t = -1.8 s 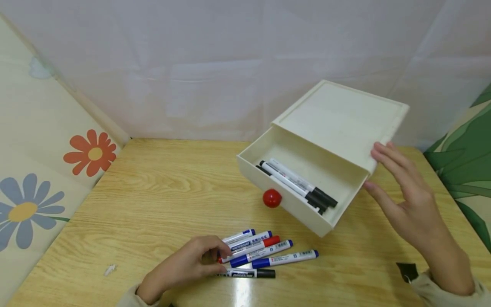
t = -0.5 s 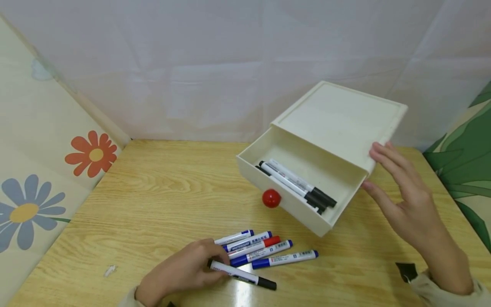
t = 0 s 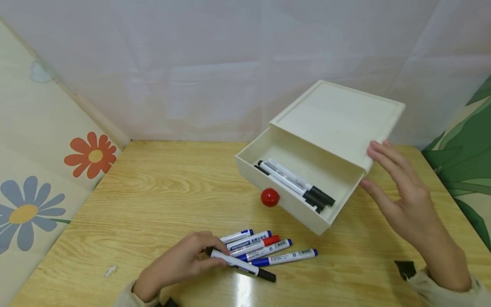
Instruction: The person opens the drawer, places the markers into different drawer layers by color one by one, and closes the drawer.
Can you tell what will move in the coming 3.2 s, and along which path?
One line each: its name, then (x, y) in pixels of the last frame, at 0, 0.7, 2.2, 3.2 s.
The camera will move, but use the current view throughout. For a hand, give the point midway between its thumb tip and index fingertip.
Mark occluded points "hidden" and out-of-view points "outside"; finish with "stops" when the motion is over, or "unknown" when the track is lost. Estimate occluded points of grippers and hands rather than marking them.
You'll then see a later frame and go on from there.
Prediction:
white marker with black cap: (241, 264) (244, 253) (260, 203) hidden
left hand: (232, 264) (230, 252) (235, 197) unknown

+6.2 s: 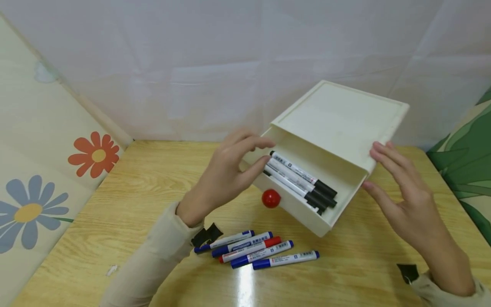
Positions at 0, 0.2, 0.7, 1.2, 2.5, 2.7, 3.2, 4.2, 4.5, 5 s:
cream top drawer with red knob: (283, 195) (283, 195) (283, 195) (283, 195) (281, 194) (285, 190) (295, 179) (307, 165) stops

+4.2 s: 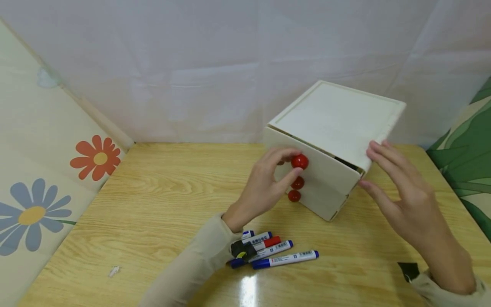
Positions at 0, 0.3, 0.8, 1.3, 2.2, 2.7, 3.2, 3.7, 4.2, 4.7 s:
cream middle drawer with red knob: (305, 184) (305, 184) (305, 184) (305, 184) (305, 182) (304, 184) (297, 188) (291, 193) (287, 198) (286, 200)
left hand: (306, 162) (308, 161) (307, 160) (298, 166) (303, 183) (302, 186) (296, 193) (290, 199) (285, 205) (284, 207)

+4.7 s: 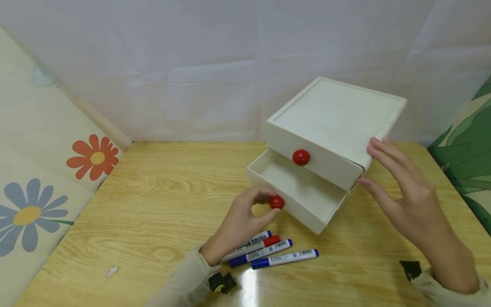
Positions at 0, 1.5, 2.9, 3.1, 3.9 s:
cream middle drawer with red knob: (285, 199) (280, 206) (277, 211) stops
left hand: (283, 206) (277, 215) (261, 217) (251, 219) (231, 225)

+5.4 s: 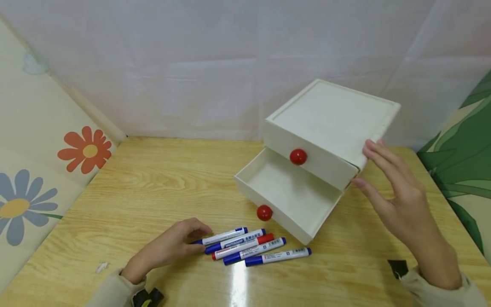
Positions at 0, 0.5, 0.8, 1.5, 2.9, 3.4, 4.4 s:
white marker with blue cap: (218, 238) (218, 237) (219, 236) (218, 230) (212, 211) (226, 204) (273, 189)
left hand: (211, 244) (211, 246) (210, 244) (208, 234) (199, 214) (215, 203) (256, 186)

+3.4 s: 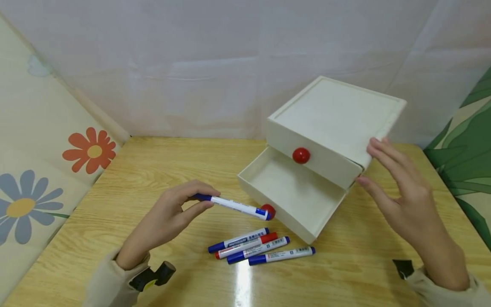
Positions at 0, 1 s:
white marker with blue cap: (229, 205) (271, 192)
left hand: (218, 203) (259, 185)

